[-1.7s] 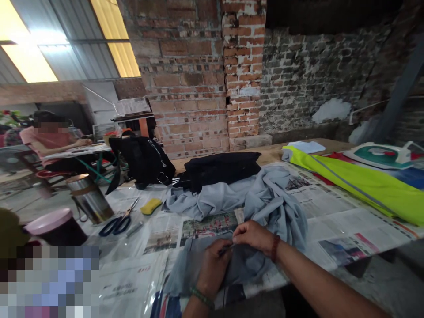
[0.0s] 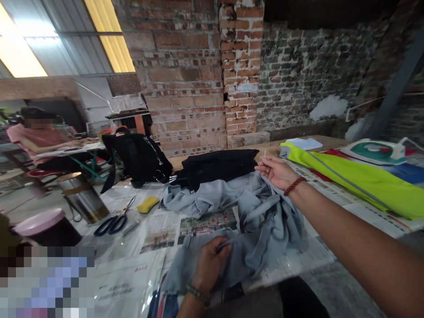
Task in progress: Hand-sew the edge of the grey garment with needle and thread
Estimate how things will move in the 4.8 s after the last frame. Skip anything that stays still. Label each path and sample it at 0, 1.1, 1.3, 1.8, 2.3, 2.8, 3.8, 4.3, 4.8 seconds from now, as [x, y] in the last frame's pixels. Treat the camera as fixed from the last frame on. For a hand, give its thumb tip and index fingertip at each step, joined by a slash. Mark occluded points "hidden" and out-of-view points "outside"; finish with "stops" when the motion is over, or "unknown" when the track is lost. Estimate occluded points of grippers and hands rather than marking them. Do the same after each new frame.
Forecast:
sewing needle with thread: [264, 155] [242, 222] [234, 228] [230, 234] [232, 241] [226, 232] [227, 242] [228, 237] [233, 211]
right hand: [263, 161]/[263, 159] [245, 225]/[240, 227] [240, 229]/[234, 232] [237, 235]/[232, 238] [237, 235]/[230, 241] [227, 231]/[229, 233] [231, 248]/[229, 248] [233, 237]/[231, 240] [236, 211]/[236, 214]

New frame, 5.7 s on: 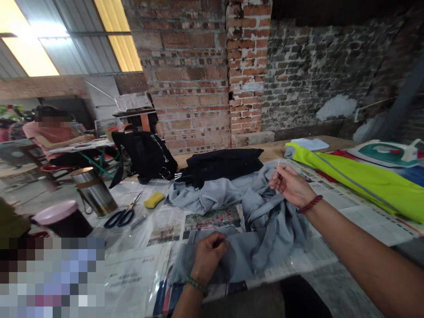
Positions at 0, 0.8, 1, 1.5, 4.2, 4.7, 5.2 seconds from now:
sewing needle with thread: [278, 165] [242, 233] [234, 251] [234, 247] hidden hidden [257, 229]
right hand: [276, 166]/[277, 168] [245, 230]/[246, 239] [238, 253]/[237, 262] [238, 249]/[236, 258] unknown

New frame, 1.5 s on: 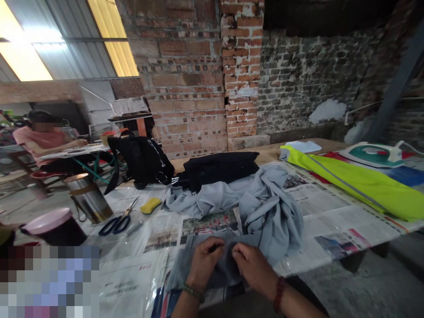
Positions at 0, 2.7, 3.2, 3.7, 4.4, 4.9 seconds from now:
sewing needle with thread: [231, 251] hidden hidden [253, 231] [235, 244] [230, 221]

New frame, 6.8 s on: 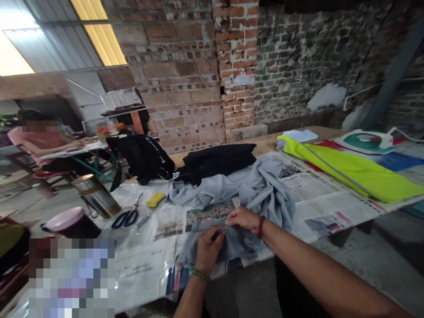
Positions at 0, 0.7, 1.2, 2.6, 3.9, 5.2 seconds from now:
sewing needle with thread: [225, 224] [226, 217] [226, 190] [250, 161] [223, 225] [222, 225]
right hand: [225, 223]/[226, 224] [225, 219]/[228, 217] [226, 190]/[226, 192] [250, 166]/[249, 165] [230, 224]/[223, 230] [222, 222]/[223, 224]

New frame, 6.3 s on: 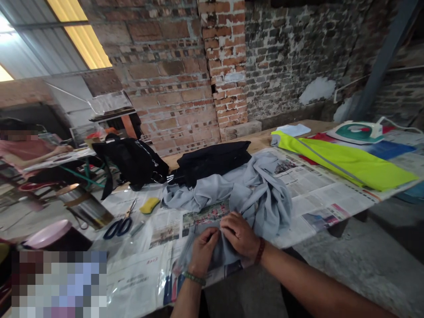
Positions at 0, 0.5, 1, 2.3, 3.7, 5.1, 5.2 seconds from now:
sewing needle with thread: [220, 229] [221, 217] [239, 195] [268, 171] [253, 198] [235, 233] [234, 233]
left hand: [220, 233]/[222, 235] [219, 234]/[222, 237] [220, 233]/[222, 236] [220, 235]/[223, 237] [221, 228]/[223, 221] [226, 232]/[230, 233] [226, 232]/[230, 233]
right hand: [223, 229]/[220, 232] [223, 218]/[222, 222] [241, 195]/[241, 196] [266, 175]/[268, 176] [253, 199]/[252, 203] [238, 236]/[237, 240] [238, 236]/[237, 240]

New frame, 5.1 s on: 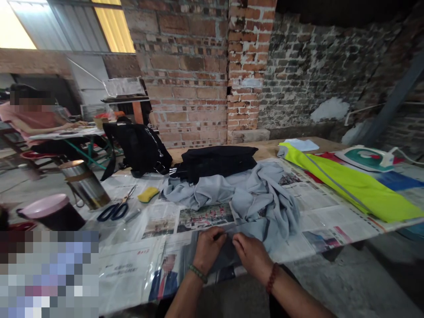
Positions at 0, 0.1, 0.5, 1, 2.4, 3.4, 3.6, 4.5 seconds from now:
grey garment: [246, 200] [246, 199] [246, 200] [246, 201] [255, 194] [255, 192] [252, 198] [251, 199]
sewing needle with thread: [233, 238] [231, 238] [232, 237] [235, 234] [231, 188] [234, 199] [234, 211] [228, 226]
left hand: [224, 236]/[228, 237] [224, 235]/[228, 238] [224, 236]/[228, 237] [223, 240]/[230, 238] [229, 235]/[230, 235] [227, 237]/[229, 228] [224, 240]/[227, 230] [224, 238]/[227, 239]
right hand: [235, 241]/[233, 246] [235, 241]/[233, 246] [236, 240]/[234, 244] [240, 231]/[237, 232] [234, 193]/[232, 190] [235, 200]/[235, 200] [236, 216]/[233, 216] [233, 227]/[228, 231]

